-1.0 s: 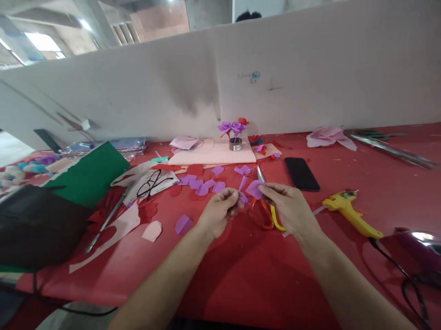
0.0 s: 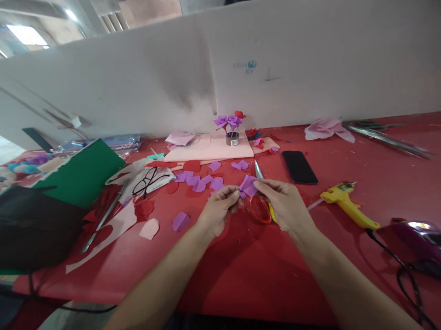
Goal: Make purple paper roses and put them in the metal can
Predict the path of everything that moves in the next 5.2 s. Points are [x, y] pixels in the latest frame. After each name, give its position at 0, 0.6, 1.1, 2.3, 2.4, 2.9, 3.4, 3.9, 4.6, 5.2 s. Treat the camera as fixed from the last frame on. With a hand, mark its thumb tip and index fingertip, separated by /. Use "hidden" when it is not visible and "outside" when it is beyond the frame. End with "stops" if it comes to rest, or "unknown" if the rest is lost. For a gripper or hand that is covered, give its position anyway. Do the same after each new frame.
left hand: [243, 192]/[241, 193] [242, 192]/[241, 193] [241, 192]/[241, 192] [244, 194]/[244, 198] [245, 195]/[245, 198] [247, 194]/[245, 198] [247, 194]/[247, 198] [247, 197]/[242, 200] [245, 198]/[241, 199] [246, 201]/[241, 200]
right hand: [254, 182]/[252, 180] [254, 181]/[252, 182] [255, 183]/[255, 185] [249, 190]/[250, 186] stops

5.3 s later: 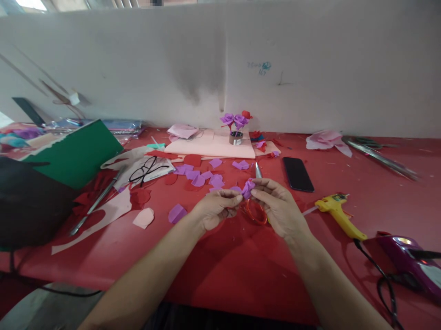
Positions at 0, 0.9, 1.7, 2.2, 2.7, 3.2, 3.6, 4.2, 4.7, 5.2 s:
rolled purple paper rose bud: [247, 188] [248, 192] [242, 184] [244, 189] [248, 186] [245, 188] [244, 188] [240, 190] [241, 190] [235, 188]
left hand: [247, 198]/[241, 200] [247, 203]/[240, 202] [243, 193]/[239, 191] [248, 198]/[247, 194] [242, 194]/[240, 187] [244, 196]/[238, 179] [196, 161]/[194, 160] [244, 197]/[245, 192] [246, 201]/[246, 194] [242, 195]/[239, 198]
right hand: [252, 190]/[253, 182] [255, 189]/[255, 181] [242, 196]/[244, 188] [245, 193]/[246, 191] [247, 193]/[244, 190] [242, 194]/[239, 194] [243, 193]/[239, 193] [239, 198]/[236, 197] [241, 197]/[239, 199] [235, 202]/[236, 202]

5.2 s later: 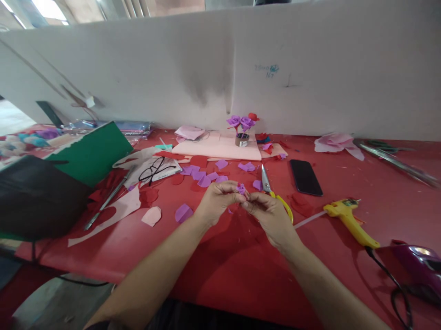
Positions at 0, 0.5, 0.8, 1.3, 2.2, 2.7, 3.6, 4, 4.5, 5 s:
rolled purple paper rose bud: [242, 190] [243, 187] [245, 184] [204, 156] [223, 175] [223, 176] [223, 178] [223, 179] [218, 176] [221, 178]
folded strip of purple paper petals: [240, 195] [240, 195] [240, 195] [240, 195] [237, 191] [238, 191] [242, 189] [241, 189] stops
left hand: [249, 197]/[245, 199] [247, 195]/[247, 197] [248, 192]/[248, 197] [210, 164]/[209, 168] [235, 189]/[234, 186] unknown
right hand: [241, 203]/[243, 204] [244, 201]/[244, 201] [244, 199]/[245, 200] [270, 182]/[270, 182] [245, 189]/[246, 191] [249, 188]/[249, 189] [252, 186]/[253, 187] [254, 185]/[257, 186] [254, 185]/[254, 181] [261, 183]/[261, 177]

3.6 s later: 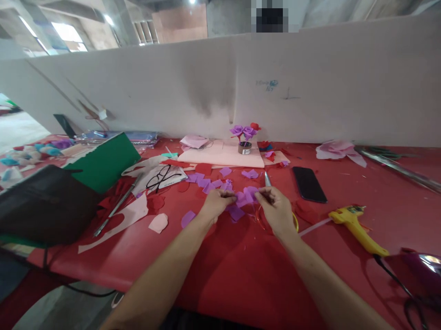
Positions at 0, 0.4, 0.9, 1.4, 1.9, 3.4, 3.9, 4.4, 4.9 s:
purple paper petal: [236, 213] [236, 213] [236, 213] [236, 213] [236, 213] [248, 201] stops
left hand: [238, 199]/[238, 198] [231, 198]/[233, 197] [228, 194]/[228, 192] [231, 194]/[232, 191] [231, 196]/[230, 192] [248, 204]/[241, 198] [248, 203]/[242, 200] [247, 205]/[240, 199] [245, 198]/[240, 196]
right hand: [256, 193]/[258, 194] [258, 192]/[261, 192] [258, 191]/[258, 188] [264, 190]/[264, 184] [245, 207]/[244, 204] [246, 202]/[249, 200] [246, 203]/[250, 199] [245, 205]/[250, 202] [249, 200]/[251, 193]

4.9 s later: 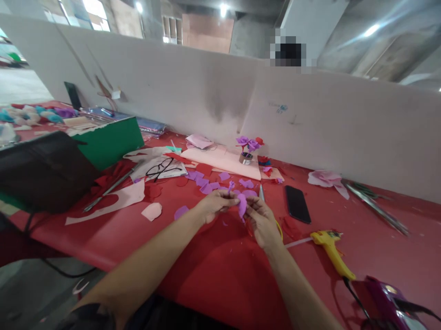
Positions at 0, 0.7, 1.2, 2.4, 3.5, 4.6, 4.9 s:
rolled purple paper rose bud: [232, 186] [228, 185] [221, 181] [239, 193] [232, 189] hidden hidden
purple paper petal: [242, 205] [238, 195] [232, 189] [234, 232] stops
left hand: [242, 203]/[237, 201] [238, 196]/[233, 197] [232, 193]/[226, 193] [243, 206]/[241, 200] [235, 207]/[235, 200] [249, 206]/[245, 208] [252, 208]/[248, 210]

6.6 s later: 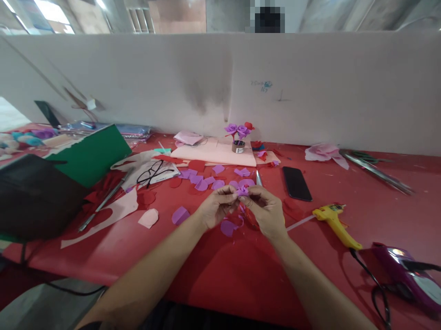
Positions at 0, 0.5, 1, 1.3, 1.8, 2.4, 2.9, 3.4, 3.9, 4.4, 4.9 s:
purple paper petal: hidden hidden [234, 190] [234, 191] [234, 199] [232, 212] [207, 228] stops
yellow hot glue gun: [333, 219] [333, 219] [333, 219] [333, 219] [333, 219] [335, 218] [336, 215] [282, 228] [233, 240] [235, 238] [238, 236]
left hand: [239, 196]/[235, 197] [236, 193]/[233, 193] [237, 190]/[233, 193] [235, 191]/[231, 193] [237, 196]/[235, 194] [234, 206]/[231, 206] [209, 227]/[213, 224] stops
right hand: [242, 198]/[244, 196] [242, 196]/[244, 195] [238, 198]/[238, 199] [242, 192]/[242, 197] [238, 198]/[239, 200] [328, 228]/[337, 221] [317, 215]/[325, 223] unknown

